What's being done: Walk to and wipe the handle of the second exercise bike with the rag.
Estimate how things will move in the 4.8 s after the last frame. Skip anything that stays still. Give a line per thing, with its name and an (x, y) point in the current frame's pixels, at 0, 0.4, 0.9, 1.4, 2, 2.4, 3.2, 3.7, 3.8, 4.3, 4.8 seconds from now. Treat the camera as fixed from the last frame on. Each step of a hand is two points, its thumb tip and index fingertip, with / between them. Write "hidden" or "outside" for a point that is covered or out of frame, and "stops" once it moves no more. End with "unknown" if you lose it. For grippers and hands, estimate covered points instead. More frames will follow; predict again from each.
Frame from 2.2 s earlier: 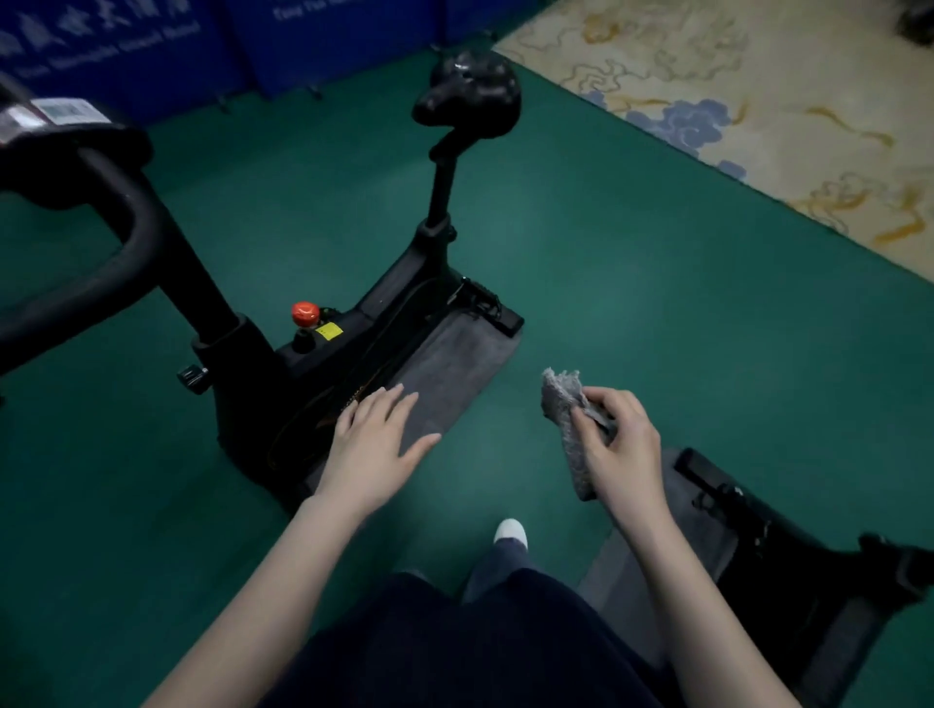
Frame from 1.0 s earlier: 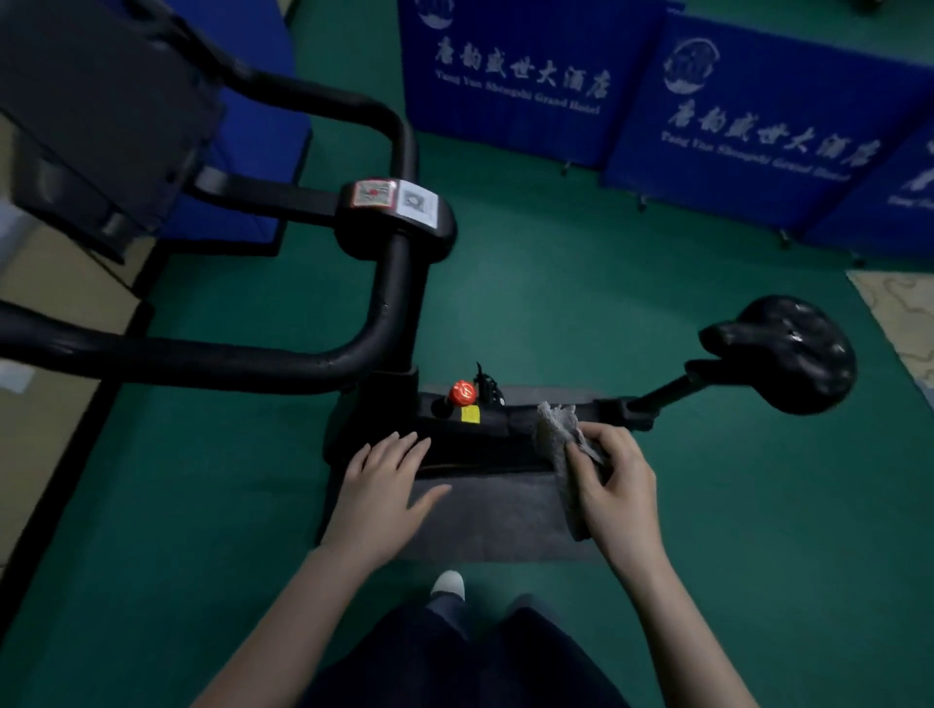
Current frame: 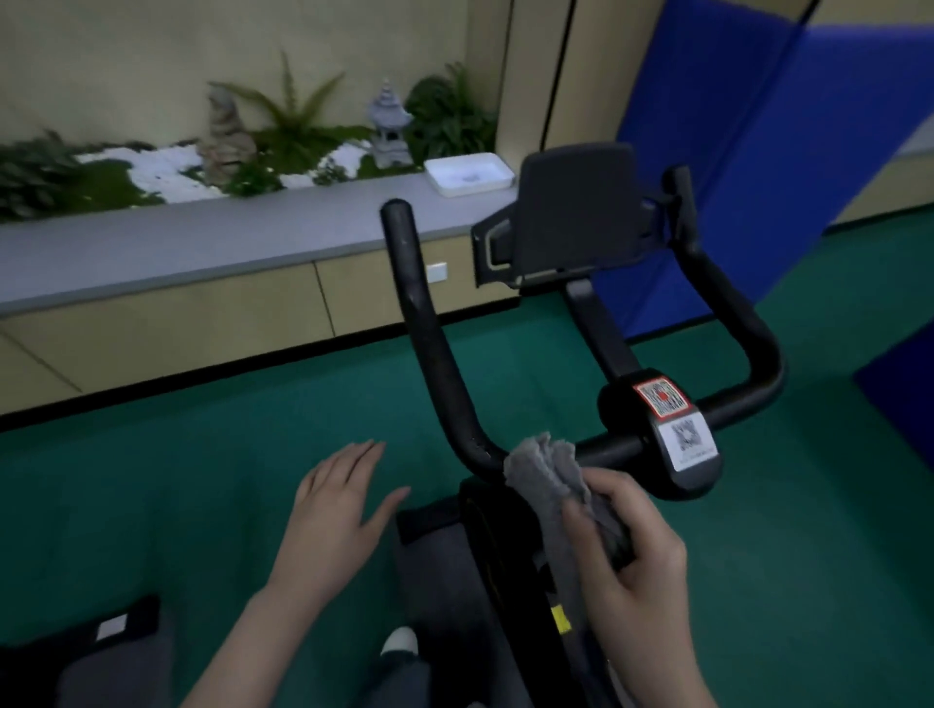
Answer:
gray rag: (553, 496) (452, 292) (358, 201) (396, 208) (387, 211) (406, 196) (431, 275) (377, 183) (354, 200) (369, 279) (376, 287)
left hand: (409, 487)/(381, 436) (384, 319)/(373, 290) (388, 246)/(381, 229) (390, 251)/(378, 227) (395, 276)/(396, 258) (397, 275)/(400, 260) (403, 281)/(396, 260) (405, 278)/(400, 269) (405, 278)/(399, 272) (413, 296)/(418, 295) (416, 298)/(414, 296)
right hand: (567, 502)/(556, 483) (460, 290)/(449, 270) (370, 190)/(359, 189) (410, 228)/(401, 209) (408, 236)/(386, 216) (415, 195)/(405, 176) (434, 262)/(427, 262) (401, 201)/(379, 178) (381, 205)/(354, 193) (356, 260)/(350, 268) (363, 268)/(358, 284)

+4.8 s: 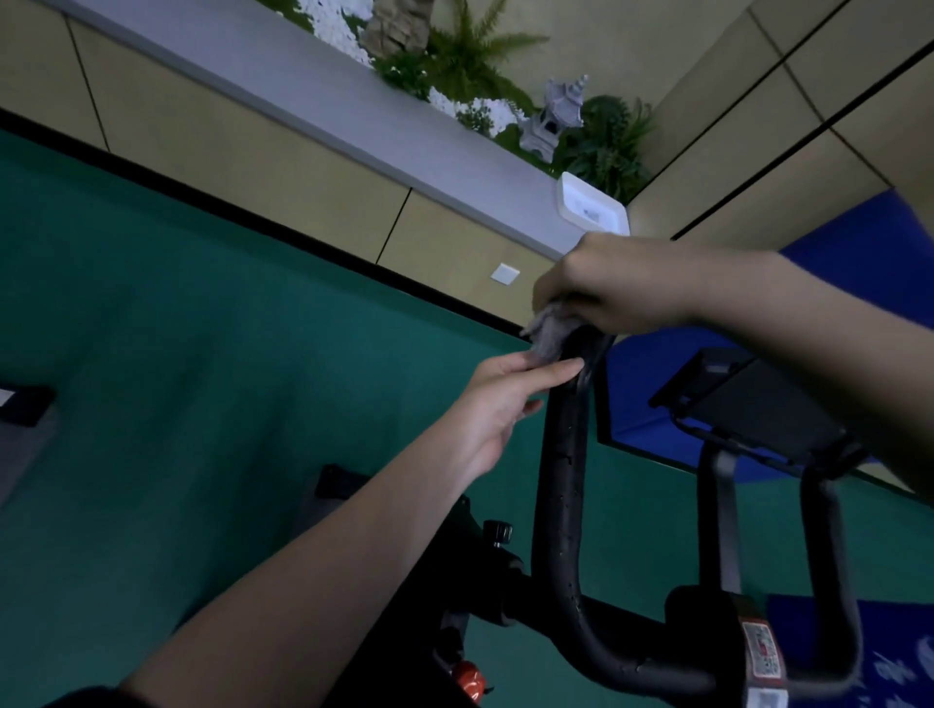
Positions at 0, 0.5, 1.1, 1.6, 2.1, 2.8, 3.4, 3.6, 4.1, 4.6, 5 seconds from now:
gray rag: (552, 330) (597, 291) (613, 422) (622, 345) (593, 410) (595, 421) (577, 422) (580, 456) (588, 460) (605, 441) (607, 576)
left hand: (582, 370)/(578, 364) (562, 350)/(573, 351) (581, 330)/(590, 307) (580, 331)/(586, 307) (625, 342)/(623, 341) (630, 340)/(601, 339) (624, 332)/(595, 336) (627, 335)/(593, 337) (628, 330)/(599, 332) stops
right hand: (556, 304)/(533, 311) (627, 297)/(610, 273) (637, 433)/(632, 406) (643, 351)/(639, 329) (603, 390)/(581, 386) (611, 429)/(603, 398) (591, 447)/(575, 415) (594, 481)/(573, 452) (605, 446)/(593, 417) (612, 449)/(600, 437) (566, 566)/(592, 572)

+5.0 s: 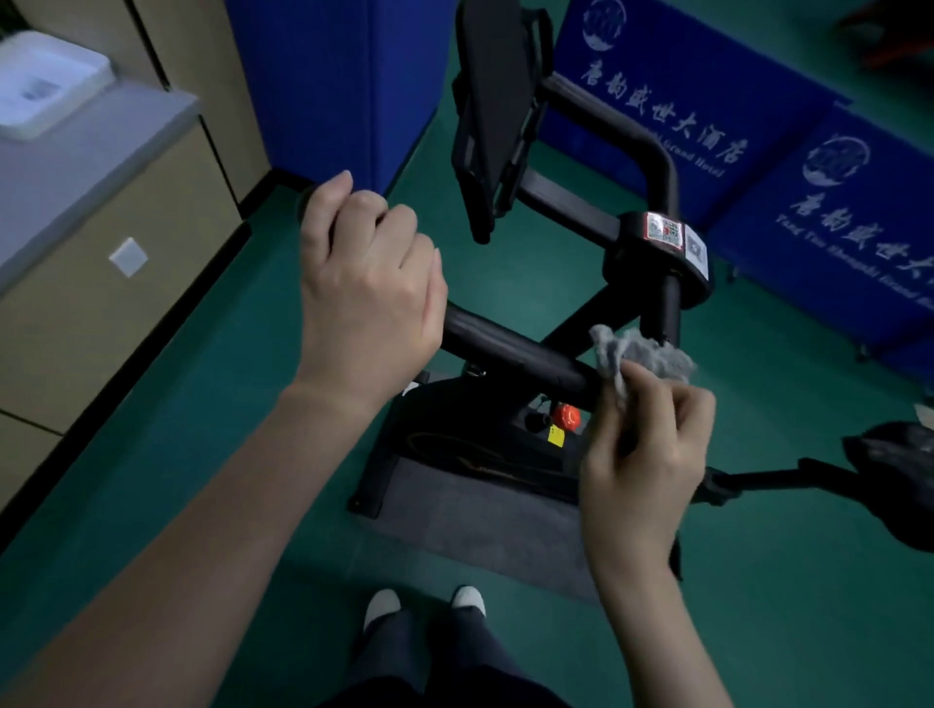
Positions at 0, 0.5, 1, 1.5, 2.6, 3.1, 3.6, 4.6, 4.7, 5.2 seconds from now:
gray rag: (636, 361) (494, 337) (507, 353) (557, 459) (497, 425) (551, 435) (647, 424) (616, 374) (627, 383) (643, 371)
left hand: (412, 230)/(393, 255) (421, 232)/(388, 240) (422, 227)/(386, 238) (465, 283)/(433, 277) (534, 322)/(524, 300) (545, 335)/(521, 320) stops
right hand: (621, 393)/(627, 370) (479, 360)/(487, 340) (500, 372)/(505, 354) (581, 454)/(590, 449) (505, 391)/(513, 386) (566, 412)/(571, 409) (663, 419)/(672, 399) (561, 332)/(560, 336) (570, 340)/(568, 344) (568, 357)/(569, 367)

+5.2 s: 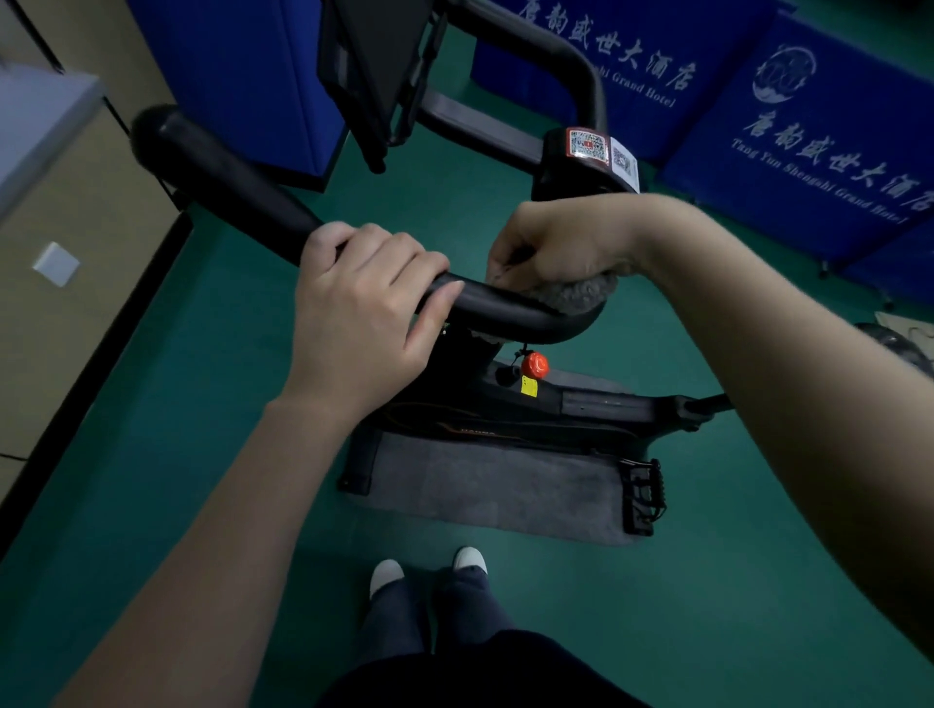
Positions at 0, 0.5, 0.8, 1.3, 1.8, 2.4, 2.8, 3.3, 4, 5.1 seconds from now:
gray rag: (574, 293) (539, 274) (607, 303) (527, 351) (595, 331) (609, 247) (608, 201) (577, 210) (607, 251) (563, 266)
left hand: (451, 261)/(429, 256) (450, 261)/(431, 258) (451, 256)/(432, 261) (448, 260)/(431, 257) (480, 252)/(456, 258) (524, 270)/(504, 287) (560, 272)/(537, 289) (561, 275)/(532, 299) (560, 273)/(530, 303) (560, 278)/(532, 308)
right hand: (496, 289)/(500, 300) (555, 258)/(539, 260) (618, 315)/(625, 295) (551, 348)/(559, 324) (610, 322)/(613, 305) (613, 266)/(606, 248) (619, 207)/(601, 196) (580, 214)/(565, 220) (604, 251)/(591, 241) (572, 244)/(546, 256)

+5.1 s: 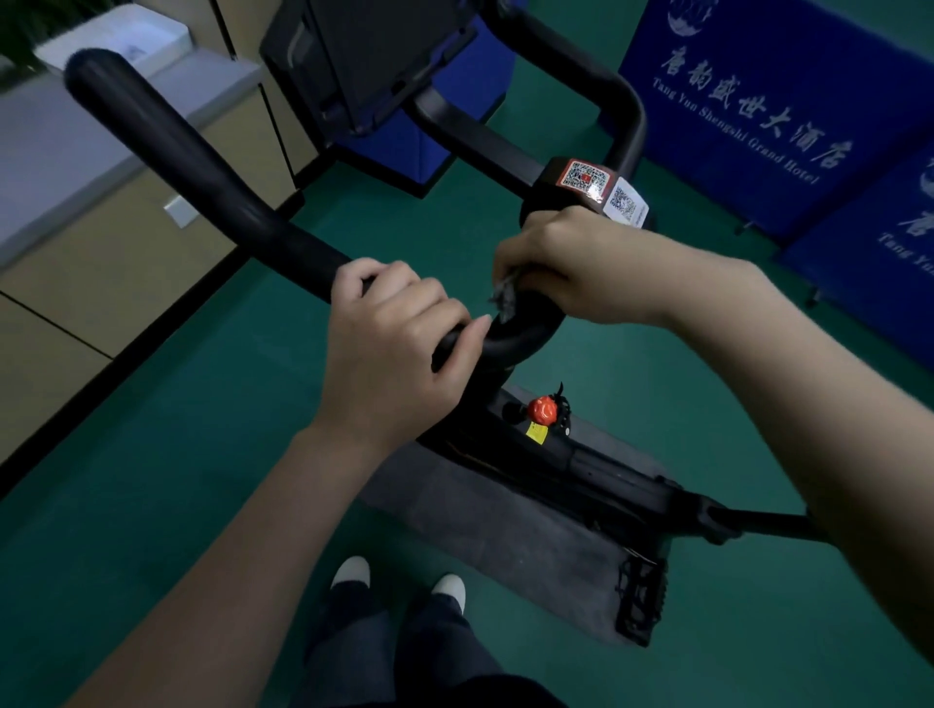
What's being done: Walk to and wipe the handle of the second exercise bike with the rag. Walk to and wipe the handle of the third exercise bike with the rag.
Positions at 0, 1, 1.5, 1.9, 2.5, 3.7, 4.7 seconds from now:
gray rag: (506, 295) (545, 286) (256, 410) outside hidden hidden hidden
left hand: (476, 301)/(451, 328) (453, 316)/(433, 294) (83, 543)/(82, 503) outside unknown
right hand: (518, 273)/(492, 280) (552, 256)/(526, 246) (255, 367)/(206, 369) outside unknown

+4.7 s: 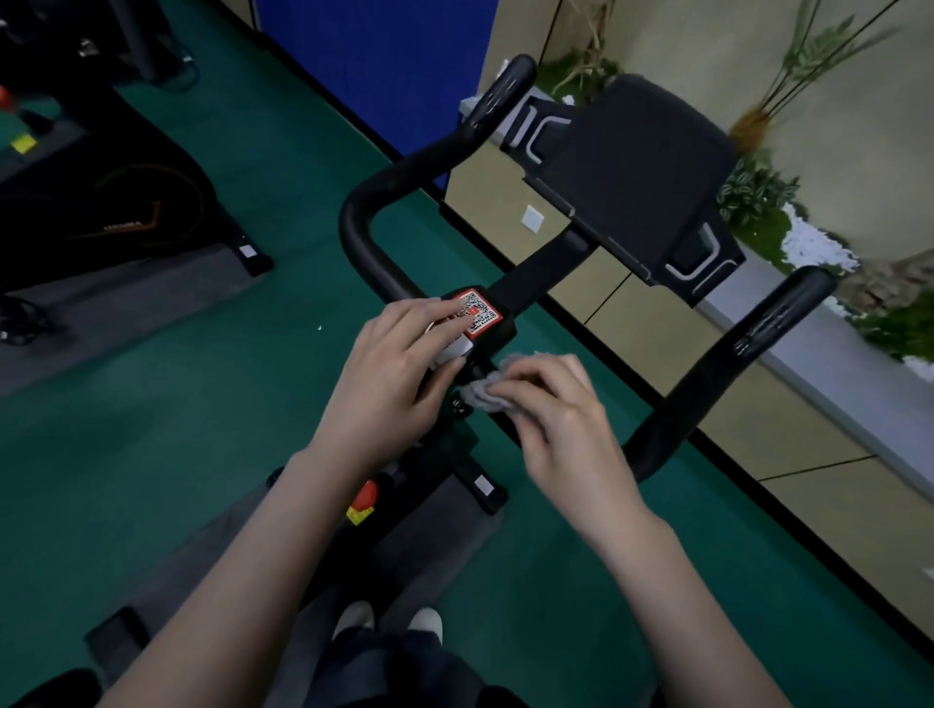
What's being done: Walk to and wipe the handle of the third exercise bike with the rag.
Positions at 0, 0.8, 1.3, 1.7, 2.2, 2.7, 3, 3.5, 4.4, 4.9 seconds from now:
gray rag: (493, 388) (533, 385) (487, 368) (531, 393) (547, 429) (472, 420) (432, 456) (448, 430) (502, 483) (596, 452)
left hand: (458, 358)/(464, 319) (461, 354)/(467, 318) (459, 355)/(466, 318) (459, 354)/(465, 317) (453, 360)/(462, 319) (428, 339)/(460, 317) (432, 347)/(461, 318) (433, 349)/(461, 318) (522, 413)/(516, 381) (520, 412)/(518, 382)
right hand: (505, 406)/(489, 392) (516, 366)/(501, 363) (499, 383)/(487, 366) (529, 400)/(529, 382) (532, 450)/(549, 434) (469, 430)/(477, 428) (446, 457)/(462, 458) (455, 410)/(466, 398) (516, 463)/(521, 447) (577, 477)/(591, 447)

